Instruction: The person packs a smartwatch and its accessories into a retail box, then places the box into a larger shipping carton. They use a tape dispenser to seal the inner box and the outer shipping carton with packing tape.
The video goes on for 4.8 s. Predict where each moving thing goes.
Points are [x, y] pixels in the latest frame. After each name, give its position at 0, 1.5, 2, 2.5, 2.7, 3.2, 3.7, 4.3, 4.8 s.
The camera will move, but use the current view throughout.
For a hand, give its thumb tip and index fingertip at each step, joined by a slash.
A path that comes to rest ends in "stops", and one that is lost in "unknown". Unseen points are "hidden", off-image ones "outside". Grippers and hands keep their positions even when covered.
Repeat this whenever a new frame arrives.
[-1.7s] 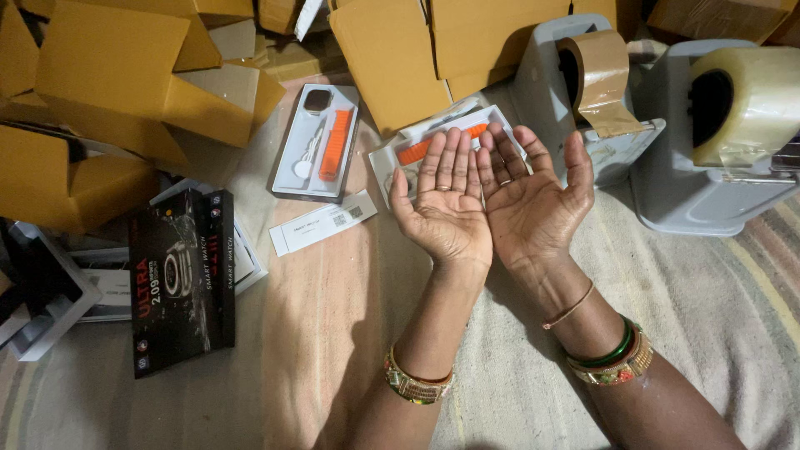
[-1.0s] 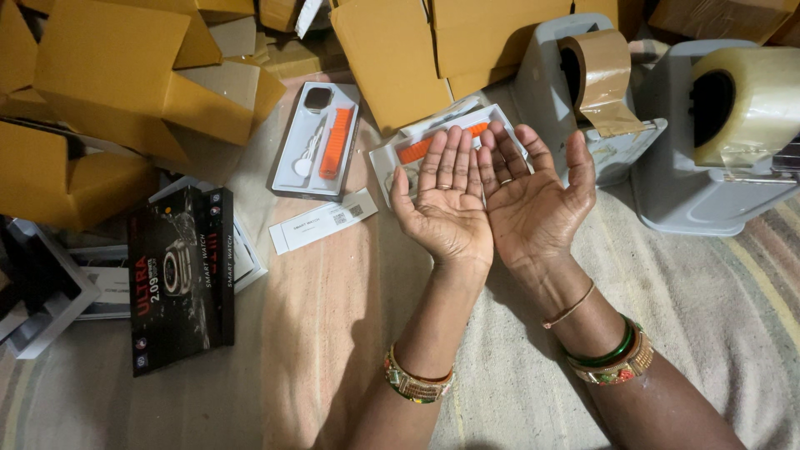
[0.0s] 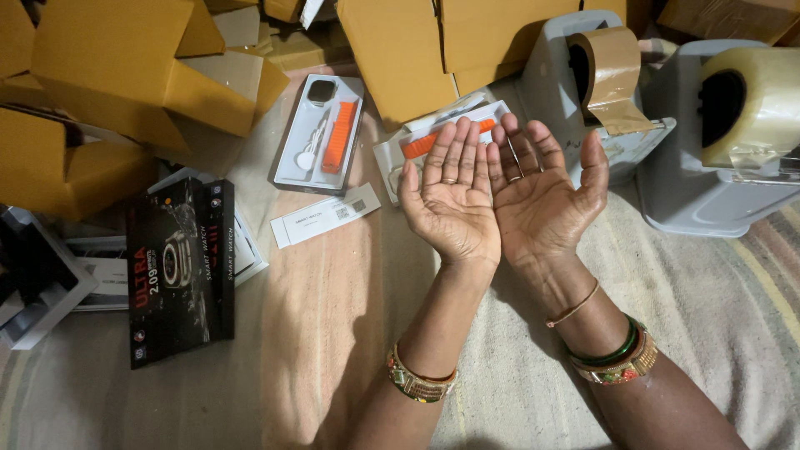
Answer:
roll of clear packing tape: [752, 106] [752, 106] [752, 106] [752, 106] [752, 106] [727, 105] [739, 99] [746, 103] [748, 100]
strip of clear tape: hidden hidden hidden hidden hidden hidden [727, 182] [705, 216] [728, 251]
left hand: [402, 166]/[452, 125] [388, 207]/[442, 168] [416, 181]/[462, 150] [561, 183]/[548, 145] [638, 204]/[662, 155] [671, 123]/[784, 81] [688, 122]/[752, 134] [690, 129]/[756, 125] [652, 132]/[723, 147]
right hand: [602, 139]/[533, 130] [588, 165]/[527, 147] [599, 151]/[539, 137] [674, 164]/[714, 151] [763, 156]/outside [722, 146]/[722, 154] [757, 191]/[750, 208] [712, 241]/[719, 259] [772, 268]/[783, 283]

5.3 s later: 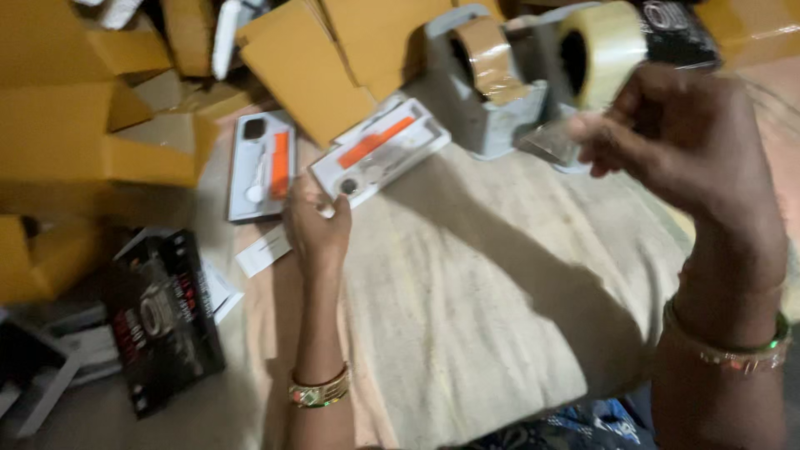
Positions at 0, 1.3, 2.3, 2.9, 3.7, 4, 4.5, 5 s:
white smartwatch tray with orange buckle strap and charger: [380, 154] [425, 208] [418, 206] stops
strip of clear tape: [550, 140] [445, 112] [412, 185] [412, 191] stops
left hand: [345, 195]/[316, 177] [415, 252]/[388, 158] [382, 185]/[381, 184] [389, 193]/[374, 174] [383, 204]/[382, 194] [383, 208]/[383, 204] [387, 214]/[382, 201] [399, 218]/[385, 200]
right hand: [578, 125]/[615, 138] [461, 130]/[488, 137] [442, 183]/[450, 171] [439, 190]/[443, 147] [441, 206]/[467, 143] [424, 198]/[417, 192] [443, 200]/[442, 200] [447, 200]/[448, 199]

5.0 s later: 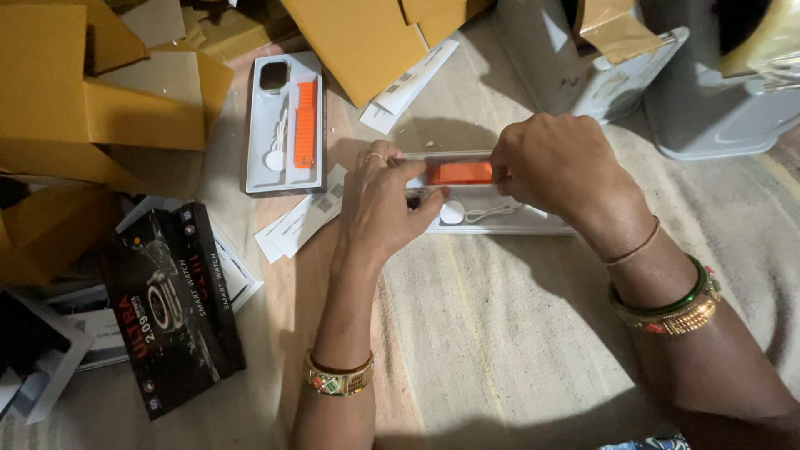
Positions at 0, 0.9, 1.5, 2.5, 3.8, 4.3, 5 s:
roll of clear packing tape: [756, 30] [742, 9] [744, 20] [740, 22] [763, 53] stops
strip of clear tape: hidden hidden [784, 62] [749, 156] [495, 203] stops
left hand: [442, 196]/[427, 172] [662, 24]/outside [699, 32]/outside [676, 38]/[752, 41] [508, 224]/[483, 180] [532, 257]/[482, 166] [469, 200]/[472, 193]
right hand: [504, 178]/[504, 177] [770, 41]/[769, 54] outside [787, 169]/outside [520, 208]/[520, 186] [520, 204]/[520, 169] [520, 201]/[540, 146]

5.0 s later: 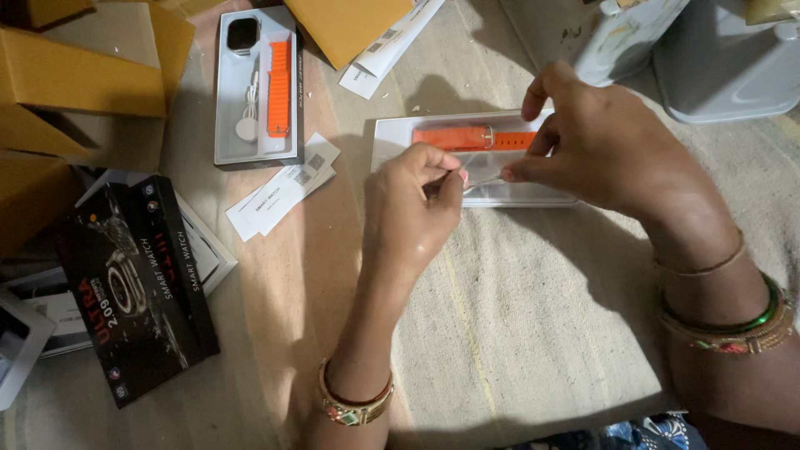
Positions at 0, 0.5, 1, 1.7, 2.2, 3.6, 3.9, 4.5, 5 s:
roll of clear packing tape: [772, 8] [772, 8] [772, 8] [772, 8] [772, 8] [772, 8] outside outside outside
strip of clear tape: hidden hidden hidden hidden hidden hidden hidden [758, 48] [715, 96]
left hand: [459, 171]/[461, 164] [463, 181]/[460, 172] [447, 186]/[457, 169] [446, 181]/[450, 174] [462, 167]/[460, 158] [462, 107]/[459, 83] outside outside [712, 7]/[748, 6]
right hand: [513, 171]/[536, 111] [503, 168]/[529, 109] [509, 179]/[498, 161] [517, 186]/[529, 167] [542, 157]/[538, 135] outside outside/[753, 31] [787, 66]/[765, 99] [736, 124]/[749, 128]

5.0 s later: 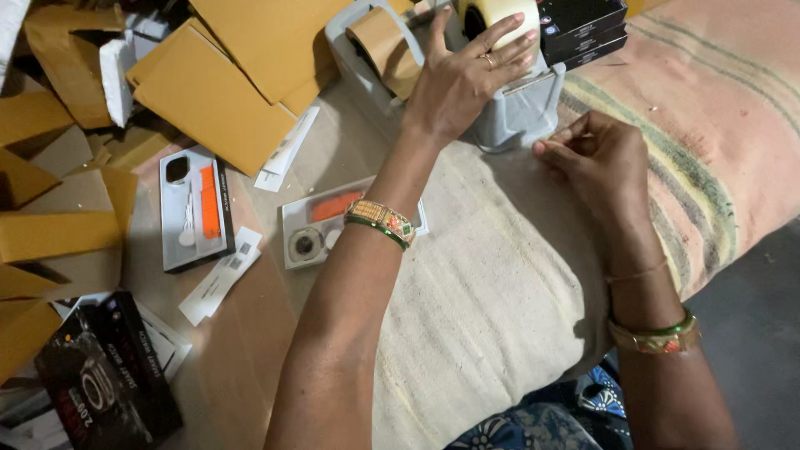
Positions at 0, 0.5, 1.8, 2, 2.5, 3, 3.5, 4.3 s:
roll of clear packing tape: [500, 25] [484, 72] stops
strip of clear tape: [528, 127] [521, 144] [348, 172] [347, 177] [386, 184] [394, 192] [390, 195] [387, 194]
left hand: [505, 71]/[528, 66] [461, 80]/[440, 12] [324, 193]/[311, 184] [320, 194]/[307, 186] [359, 190]/[333, 170] [371, 203]/[349, 179] [362, 207]/[357, 185] [357, 206]/[354, 197]
right hand: [549, 143]/[558, 143] [550, 145]/[572, 133] [401, 188]/[383, 147] [380, 176]/[375, 159] [419, 174]/[431, 141] [422, 184]/[420, 177] [410, 187]/[411, 179] [428, 178]/[420, 173]

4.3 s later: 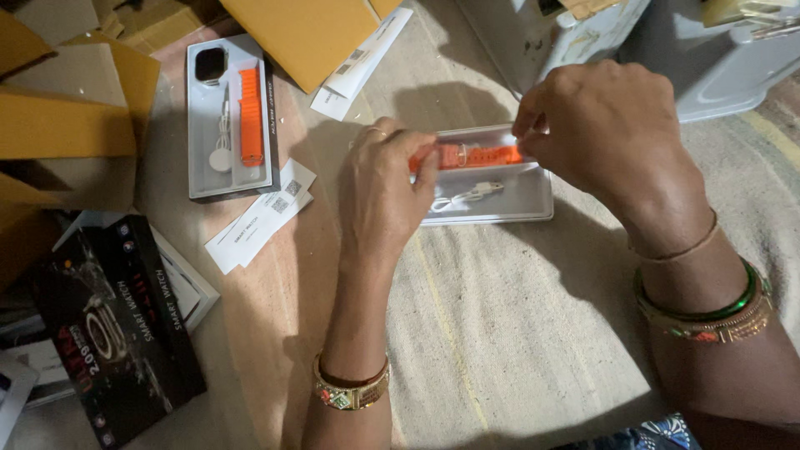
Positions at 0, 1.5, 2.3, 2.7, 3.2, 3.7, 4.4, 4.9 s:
strip of clear tape: [475, 148] [463, 154] [452, 138] [455, 148] [467, 146] [469, 142] [434, 157] [389, 187]
left hand: [434, 157]/[433, 144] [426, 177]/[429, 165] [362, 174]/[360, 167] [401, 155]/[379, 124] [476, 173]/[444, 113] [453, 156]/[451, 127] [408, 169]/[405, 160] [391, 188]/[385, 187]
right hand: [532, 137]/[522, 129] [505, 166]/[506, 148] [529, 112]/[533, 95] [508, 142]/[505, 121] [583, 35]/[481, 15] [505, 115]/[473, 36] [472, 142]/[466, 81] [484, 126]/[488, 76]

